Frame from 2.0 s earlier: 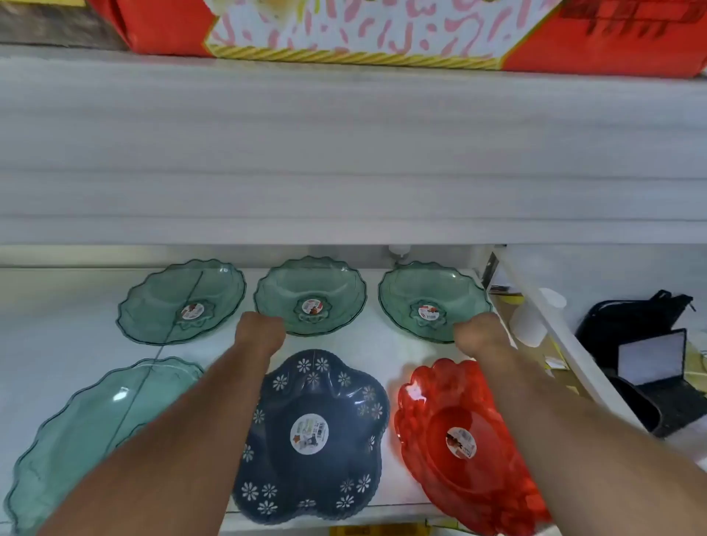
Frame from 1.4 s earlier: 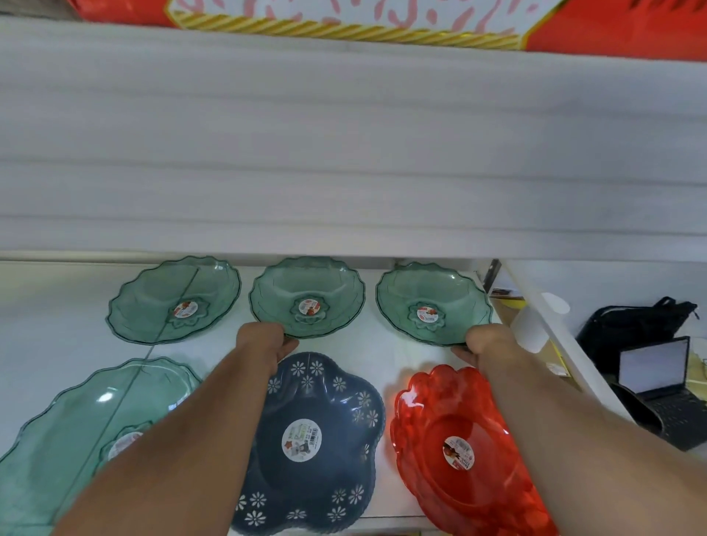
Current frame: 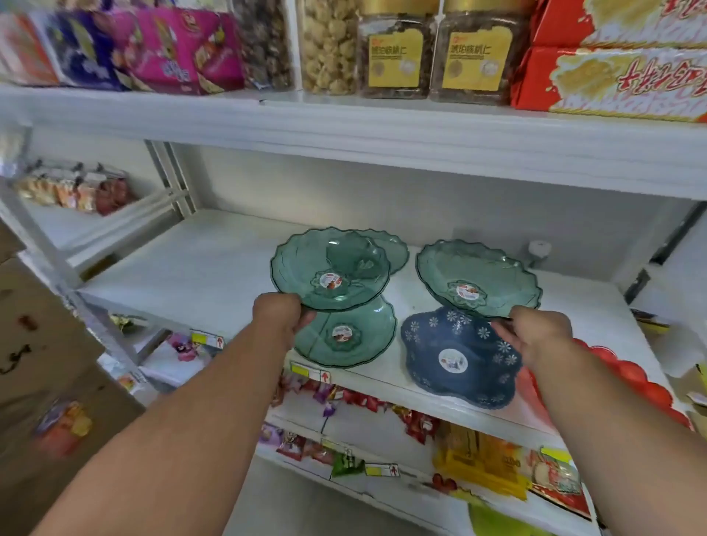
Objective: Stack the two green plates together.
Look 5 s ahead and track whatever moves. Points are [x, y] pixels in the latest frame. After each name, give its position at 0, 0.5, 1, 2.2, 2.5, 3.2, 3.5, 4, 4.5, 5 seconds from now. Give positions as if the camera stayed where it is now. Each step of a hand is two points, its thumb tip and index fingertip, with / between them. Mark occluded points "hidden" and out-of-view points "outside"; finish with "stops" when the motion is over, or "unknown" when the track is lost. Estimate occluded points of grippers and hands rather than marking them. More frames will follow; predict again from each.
green scalloped plate: [330, 269] [273, 284] [213, 265] [182, 231] [181, 226] [189, 223] [191, 222] [193, 225] [185, 228] [202, 224]
green scalloped plate: [477, 279] [418, 276] [358, 263] [294, 232] [284, 233] [276, 226] [271, 225] [252, 217] [219, 214] [198, 222]
left hand: [300, 304]/[304, 297] [242, 323]/[248, 314] [172, 297]/[179, 292] [152, 253]/[156, 247] [151, 246]/[153, 240] [161, 240]/[163, 235] [163, 239]/[166, 234] [163, 235]/[166, 237] [164, 240]/[168, 236] [168, 240]/[169, 235]
right hand: [508, 315]/[510, 308] [449, 307]/[451, 302] [375, 292]/[375, 292] [304, 246]/[302, 246] [289, 247]/[289, 245] [281, 240]/[274, 242] [273, 239]/[270, 239] [255, 232]/[249, 235] [217, 226]/[220, 232] [203, 227]/[202, 224]

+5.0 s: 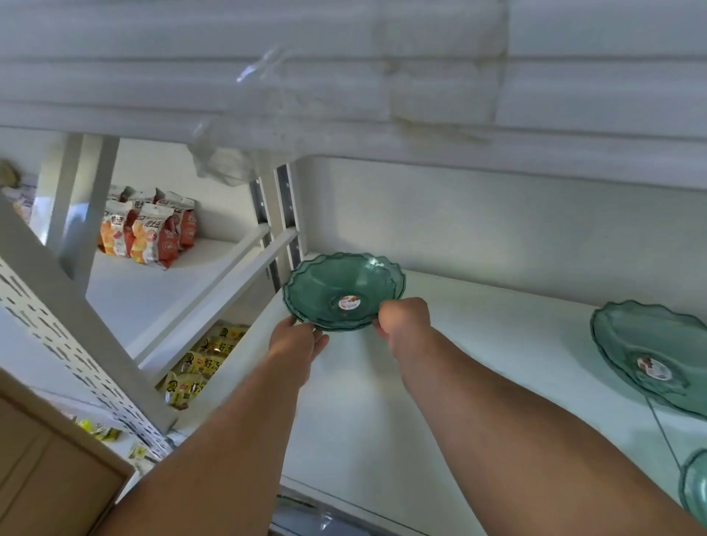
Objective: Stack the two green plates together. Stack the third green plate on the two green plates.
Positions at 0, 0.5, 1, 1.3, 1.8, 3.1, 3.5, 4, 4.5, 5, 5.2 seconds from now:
green scalloped plate: [656, 358] [656, 358] [656, 358] [656, 358] [656, 358] [656, 358] [666, 355] [659, 353] [687, 346] outside outside
green scalloped plate: [696, 486] [696, 486] [696, 486] [696, 486] [696, 486] [696, 486] outside outside [694, 526] [546, 441] [520, 432]
left hand: [313, 329]/[303, 315] [320, 335]/[315, 310] [332, 327]/[319, 313] [393, 321]/[379, 312] [590, 397]/[528, 367] outside outside outside outside outside/[545, 535] [504, 522]/[509, 512]
right hand: [381, 309]/[385, 306] [379, 310]/[383, 316] [408, 323]/[414, 325] [507, 317]/[516, 308] outside outside outside outside outside outside outside

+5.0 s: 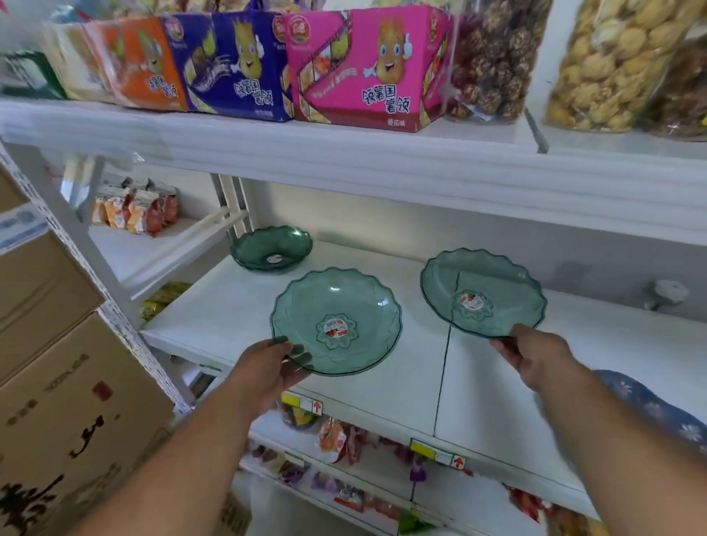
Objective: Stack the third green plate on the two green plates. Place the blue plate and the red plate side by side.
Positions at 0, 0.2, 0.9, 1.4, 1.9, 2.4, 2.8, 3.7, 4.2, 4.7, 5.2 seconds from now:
green scalloped plate: [483, 293] [475, 300] [465, 301] [459, 292] [450, 289] [443, 285] [435, 282] [352, 267] stops
green scalloped plate: [336, 320] [324, 317] [333, 290] [340, 279] [344, 271] [349, 270] stops
left hand: [291, 349]/[297, 344] [282, 340]/[289, 339] [300, 313]/[309, 309] [311, 297]/[316, 295] [317, 287]/[322, 284] [322, 286]/[328, 282] [322, 281]/[327, 281] [297, 290]/[296, 283] [298, 297]/[298, 295] [305, 309]/[303, 303] [375, 335]/[365, 308]
right hand: [504, 329]/[502, 327] [496, 339]/[494, 337] [492, 335]/[488, 333] [478, 321]/[476, 323] [463, 313]/[460, 316] [454, 308]/[451, 310] [445, 303]/[442, 306] [360, 285]/[360, 283] [361, 285]/[363, 293] [369, 296]/[370, 306] [425, 339]/[442, 315]

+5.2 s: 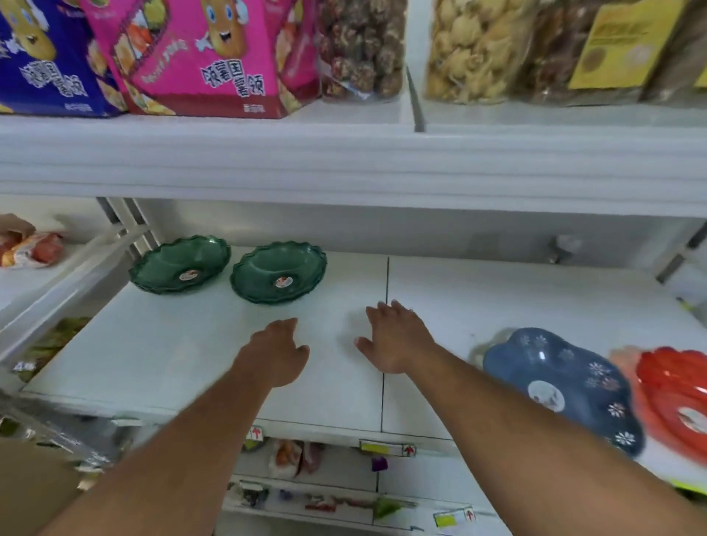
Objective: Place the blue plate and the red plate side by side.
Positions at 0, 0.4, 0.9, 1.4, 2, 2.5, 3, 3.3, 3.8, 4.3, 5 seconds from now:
blue flower-patterned plate: [563, 389] [563, 389] [563, 389] [563, 389] [563, 389] [563, 389] [538, 385] [536, 384] [521, 383] [459, 400] [297, 429]
red scalloped plate: [677, 400] [677, 400] [677, 400] [677, 400] [677, 400] [677, 400] [695, 407] [696, 408] [677, 399] [600, 381] [458, 387]
left hand: [305, 343]/[292, 315] [364, 363]/[351, 330] [429, 399]/[414, 359] [570, 445]/[536, 400] [658, 490]/[614, 433] [677, 496]/[625, 443] [613, 444]/[601, 465] [594, 444]/[595, 450] [588, 459]/[591, 455] [534, 498]/[533, 487] outside/[316, 526]
right hand: [357, 337]/[372, 307] [422, 364]/[437, 329] [500, 405]/[515, 368] [661, 451]/[653, 395] outside outside outside outside outside outside [550, 471]/[543, 474]

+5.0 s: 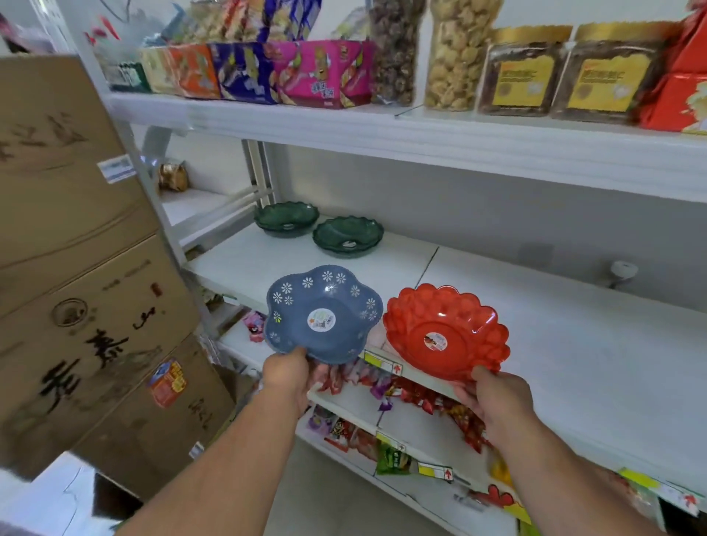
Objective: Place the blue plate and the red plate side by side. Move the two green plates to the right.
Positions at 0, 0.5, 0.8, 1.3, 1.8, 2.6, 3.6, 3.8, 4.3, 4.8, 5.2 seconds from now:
blue flower-patterned plate: [323, 314] [272, 296] [268, 273] [252, 256] [230, 249] [230, 251] [226, 249] [226, 249] [233, 245] stops
red scalloped plate: [445, 332] [382, 303] [372, 289] [352, 282] [321, 279] [306, 281] stops
left hand: [310, 349]/[313, 344] [262, 328]/[259, 322] [257, 300]/[259, 297] [238, 278]/[240, 275] [218, 269]/[221, 266] [220, 271]/[225, 274] [216, 272]/[221, 274] [216, 272]/[221, 274] [214, 277]/[220, 281] [243, 234]/[241, 236] [246, 215]/[246, 222]
right hand: [472, 373]/[466, 373] [400, 329]/[393, 338] [387, 312]/[381, 318] [362, 304]/[353, 306] [323, 296]/[317, 299] [305, 297]/[298, 298] [305, 303]/[300, 302] [307, 299]/[301, 300] [317, 288]/[318, 300] [321, 240]/[343, 245] [336, 232]/[345, 243]

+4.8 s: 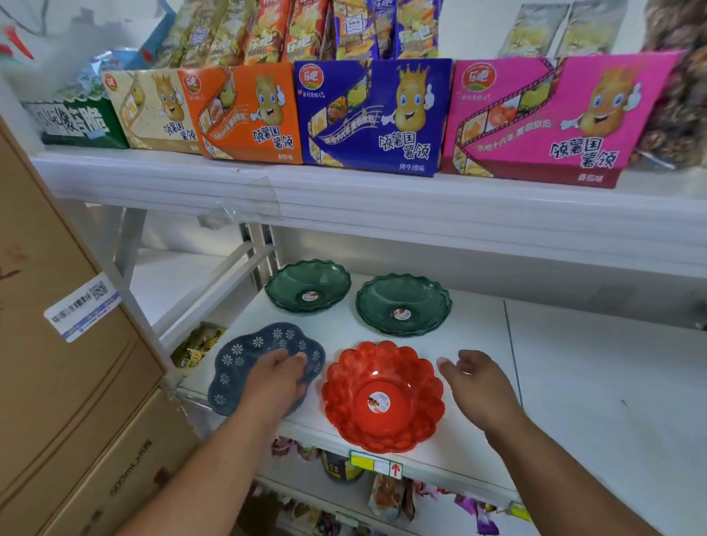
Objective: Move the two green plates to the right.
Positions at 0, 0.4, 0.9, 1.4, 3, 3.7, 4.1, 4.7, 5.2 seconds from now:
green scalloped plate: [308, 287] [308, 287] [308, 287] [306, 289] [318, 290] [383, 302] [431, 305] [515, 322] [605, 352]
green scalloped plate: [308, 284] [308, 284] [308, 284] [307, 286] [318, 287] [384, 298] [432, 301] [517, 318] [609, 347]
green scalloped plate: [403, 303] [403, 303] [403, 303] [403, 305] [418, 304] [535, 326] [596, 341] outside outside
green scalloped plate: [402, 307] [402, 307] [402, 307] [401, 309] [416, 308] [532, 330] [592, 346] outside outside
left hand: [302, 354]/[290, 351] [289, 315]/[287, 323] [278, 297]/[275, 298] [289, 292]/[287, 298] [300, 298]/[299, 296] [367, 304]/[367, 321] [411, 323]/[412, 322] [506, 346]/[504, 339] [628, 391]/[619, 384]
right hand: [440, 355]/[458, 350] [447, 333]/[450, 342] [421, 315]/[425, 327] [417, 328]/[418, 326] [434, 320]/[435, 320] [568, 364]/[565, 364] [631, 389]/[627, 391] outside outside

